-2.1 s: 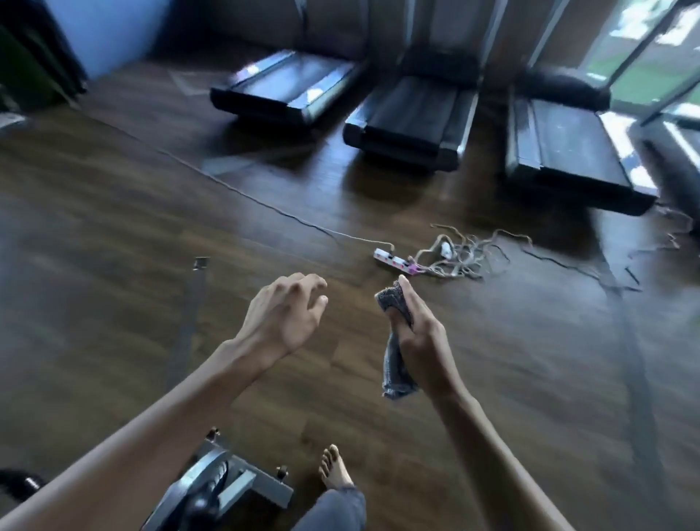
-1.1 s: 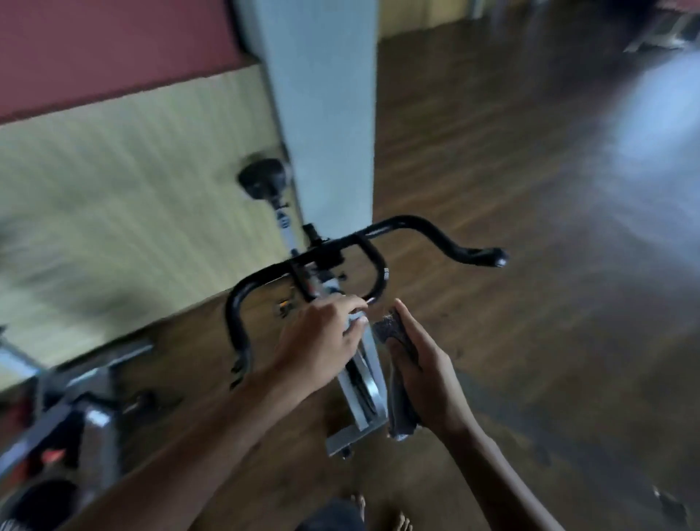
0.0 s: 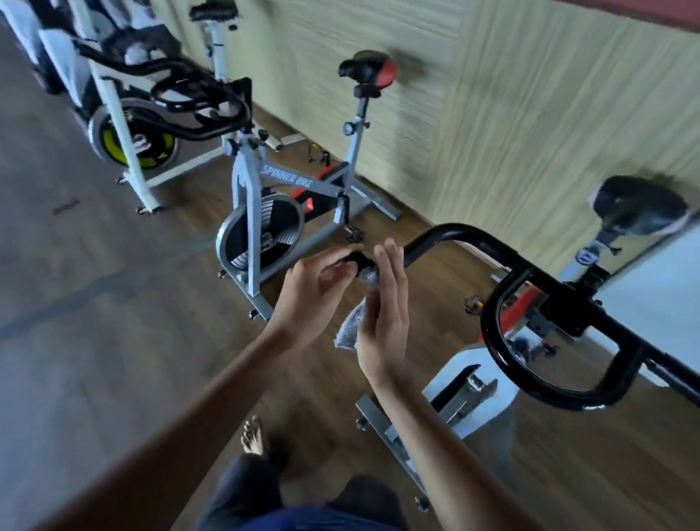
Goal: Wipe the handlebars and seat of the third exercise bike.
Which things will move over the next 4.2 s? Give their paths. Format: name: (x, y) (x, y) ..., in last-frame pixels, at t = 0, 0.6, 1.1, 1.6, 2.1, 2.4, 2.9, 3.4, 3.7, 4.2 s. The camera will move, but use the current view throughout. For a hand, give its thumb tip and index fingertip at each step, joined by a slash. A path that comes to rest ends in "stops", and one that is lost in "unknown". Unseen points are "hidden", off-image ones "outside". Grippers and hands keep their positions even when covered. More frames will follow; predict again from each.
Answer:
grey cleaning cloth: (354, 315) (368, 299) (395, 285) (424, 267) (482, 242) (481, 240) (440, 267) (335, 290) (357, 258) (373, 267)
left hand: (351, 264)/(364, 247) (351, 266)/(360, 245) (364, 242)/(384, 249) (428, 223)/(447, 231) (435, 233)/(454, 223) (439, 230)/(457, 220) (413, 217)/(433, 224) (379, 253)/(387, 266) (380, 255)/(374, 260) (376, 250)/(377, 267)
right hand: (376, 285)/(382, 248) (392, 270)/(382, 242) (414, 260)/(403, 235) (444, 240)/(447, 219) (472, 248)/(501, 232) (471, 249)/(501, 230) (467, 260)/(477, 250) (368, 292)/(394, 284) (355, 258)/(382, 263) (368, 261)/(367, 271)

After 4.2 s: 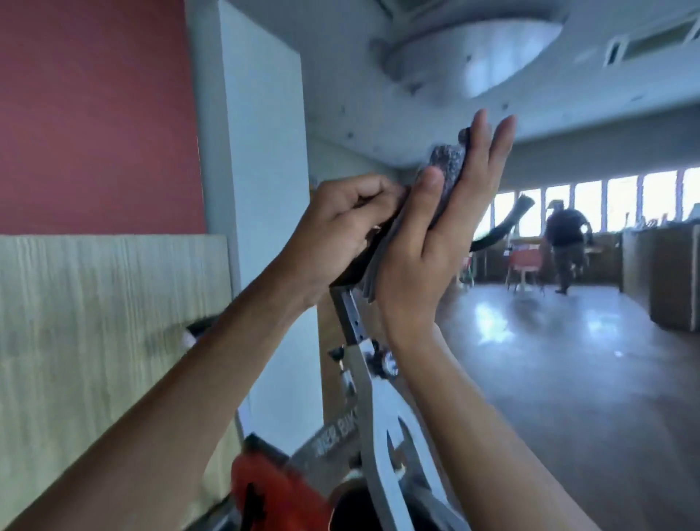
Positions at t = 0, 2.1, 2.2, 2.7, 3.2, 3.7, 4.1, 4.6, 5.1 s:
grey cleaning cloth: (435, 181) (293, 286) (302, 281) (331, 273) (329, 276) (326, 276) (305, 286) (329, 278) (371, 265)
left hand: (397, 196)/(412, 219) (261, 269)/(294, 265) (259, 268)/(292, 267) (256, 275)/(288, 267) (270, 264)/(289, 272) (272, 256)/(290, 274) (270, 252)/(291, 271) (265, 252)/(296, 265) (302, 248)/(336, 266)
right hand: (430, 179)/(467, 141) (295, 270)/(289, 285) (310, 266)/(294, 287) (351, 266)/(320, 276) (339, 266)/(328, 262) (332, 274)/(326, 250) (295, 280)/(297, 258) unknown

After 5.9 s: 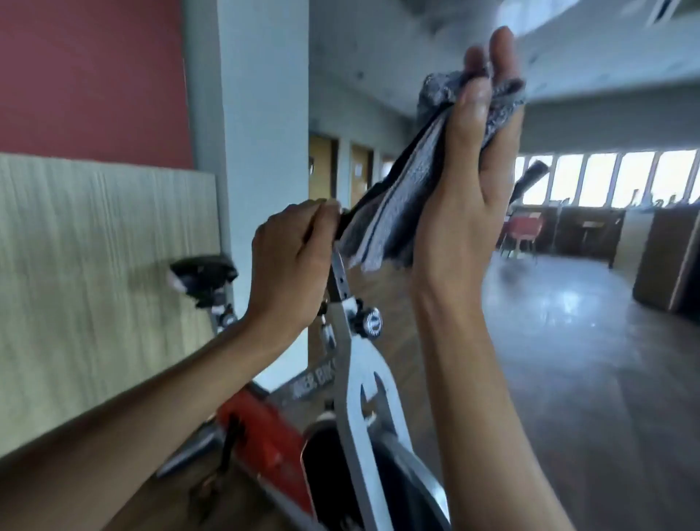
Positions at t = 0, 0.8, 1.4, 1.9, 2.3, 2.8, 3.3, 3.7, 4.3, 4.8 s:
grey cleaning cloth: (421, 170) (514, 149) (439, 206) (357, 211) (358, 197) (548, 151) outside (689, 181) (526, 201) (449, 202)
left hand: (328, 199)/(315, 249) (340, 200)/(347, 231) (315, 214)/(307, 231) (315, 217)/(307, 237) (319, 203)/(315, 217) (478, 153)/(479, 157) (678, 146)/(671, 153) (617, 172)/(610, 172) (500, 191)/(488, 193) (455, 183)/(442, 184)
right hand: (458, 104)/(481, 57) (401, 130)/(378, 144) (355, 204)/(354, 198) (354, 201)/(354, 209) (365, 195)/(361, 187) (531, 141)/(534, 140) outside (665, 169)/(654, 169) (512, 195)/(499, 195) (443, 195)/(422, 194)

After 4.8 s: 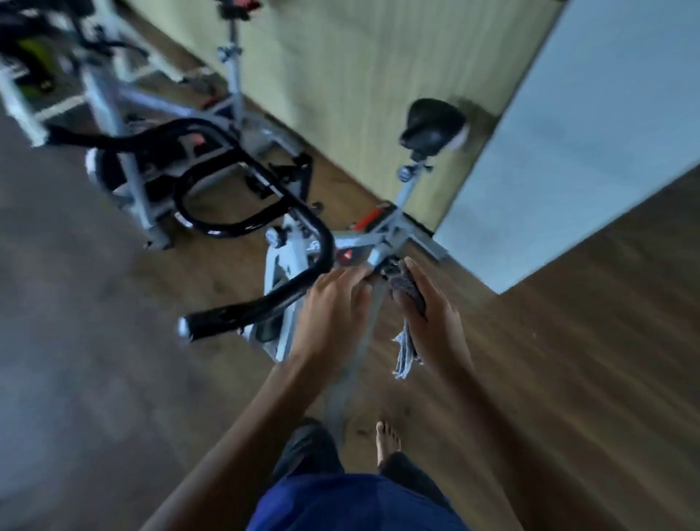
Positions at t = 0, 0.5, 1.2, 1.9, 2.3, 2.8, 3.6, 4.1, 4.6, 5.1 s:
grey cleaning cloth: (407, 312) (274, 349) (192, 344) (222, 337) (249, 331) (302, 296) (332, 247) (319, 228) (332, 226) (249, 293)
left hand: (365, 287)/(372, 268) (172, 349)/(181, 331) (162, 368)/(172, 330) (183, 371)/(173, 330) (225, 360)/(173, 345) (281, 327)/(259, 304) (342, 267)/(314, 264) (333, 258)/(312, 263) (337, 273)/(308, 274) (242, 362)/(218, 355)
right hand: (397, 291)/(407, 258) (263, 344)/(265, 298) (184, 343)/(196, 303) (225, 335)/(226, 301) (253, 320)/(251, 295) (304, 298)/(303, 270) (334, 243)/(317, 220) (315, 218)/(291, 201) (328, 218)/(304, 202) (254, 291)/(203, 277)

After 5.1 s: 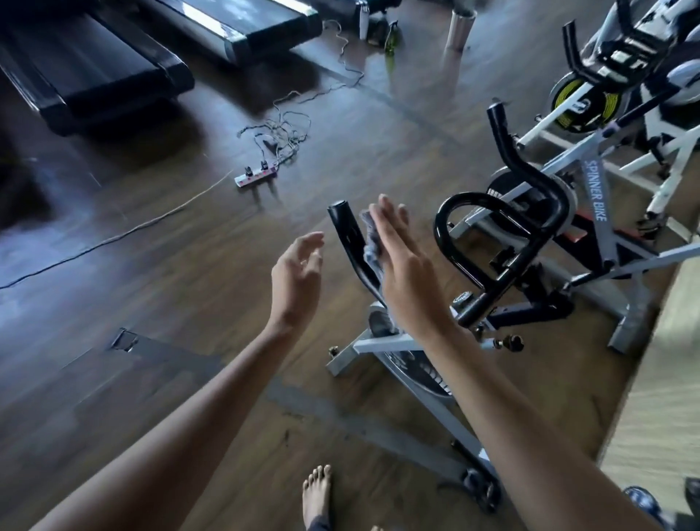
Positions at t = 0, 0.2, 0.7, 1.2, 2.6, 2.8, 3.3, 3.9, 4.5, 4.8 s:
grey cleaning cloth: (372, 243) (336, 225) (333, 236) (355, 288) (457, 323) (463, 313) (449, 290) (403, 220) (445, 268) (459, 275)
left hand: (319, 252)/(325, 236) (330, 235)/(343, 221) (317, 220)/(343, 220) (344, 234)/(342, 221) (397, 304)/(381, 270) (396, 305)/(381, 271) (325, 257)/(321, 231) (345, 150)/(362, 139) (473, 229)/(488, 241) (493, 258)/(513, 273)
right hand: (375, 248)/(378, 203) (348, 235)/(344, 194) (351, 250)/(352, 199) (374, 303)/(373, 253) (458, 330)/(455, 298) (469, 317)/(457, 294) (451, 258)/(440, 246) (427, 189)/(433, 189) (479, 271)/(496, 282) (501, 283)/(509, 294)

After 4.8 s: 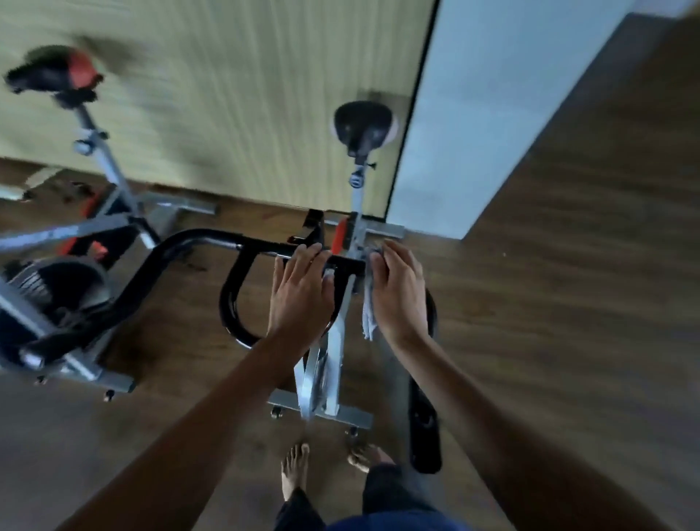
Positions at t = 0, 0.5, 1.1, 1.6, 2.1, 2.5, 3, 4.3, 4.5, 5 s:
grey cleaning cloth: (369, 293) (378, 278) (387, 262) (401, 273) (426, 318) (434, 334) (429, 368) (425, 448) (417, 422) (439, 334)
left hand: (324, 274)/(325, 255) (362, 267)/(369, 245) (405, 275)/(396, 255) (413, 296)/(418, 266) (415, 322)/(445, 306) (417, 329)/(448, 319) (410, 365)/(445, 357) (411, 421)/(449, 420) (410, 395)/(443, 401) (435, 333)/(450, 309)
right hand: (376, 251)/(369, 246) (355, 277)/(372, 235) (428, 306)/(414, 286) (421, 336)/(433, 313) (447, 382)/(433, 390) (459, 398)/(431, 398) (426, 427)/(429, 418) (440, 492)/(437, 462) (448, 458)/(438, 439) (455, 327)/(451, 313)

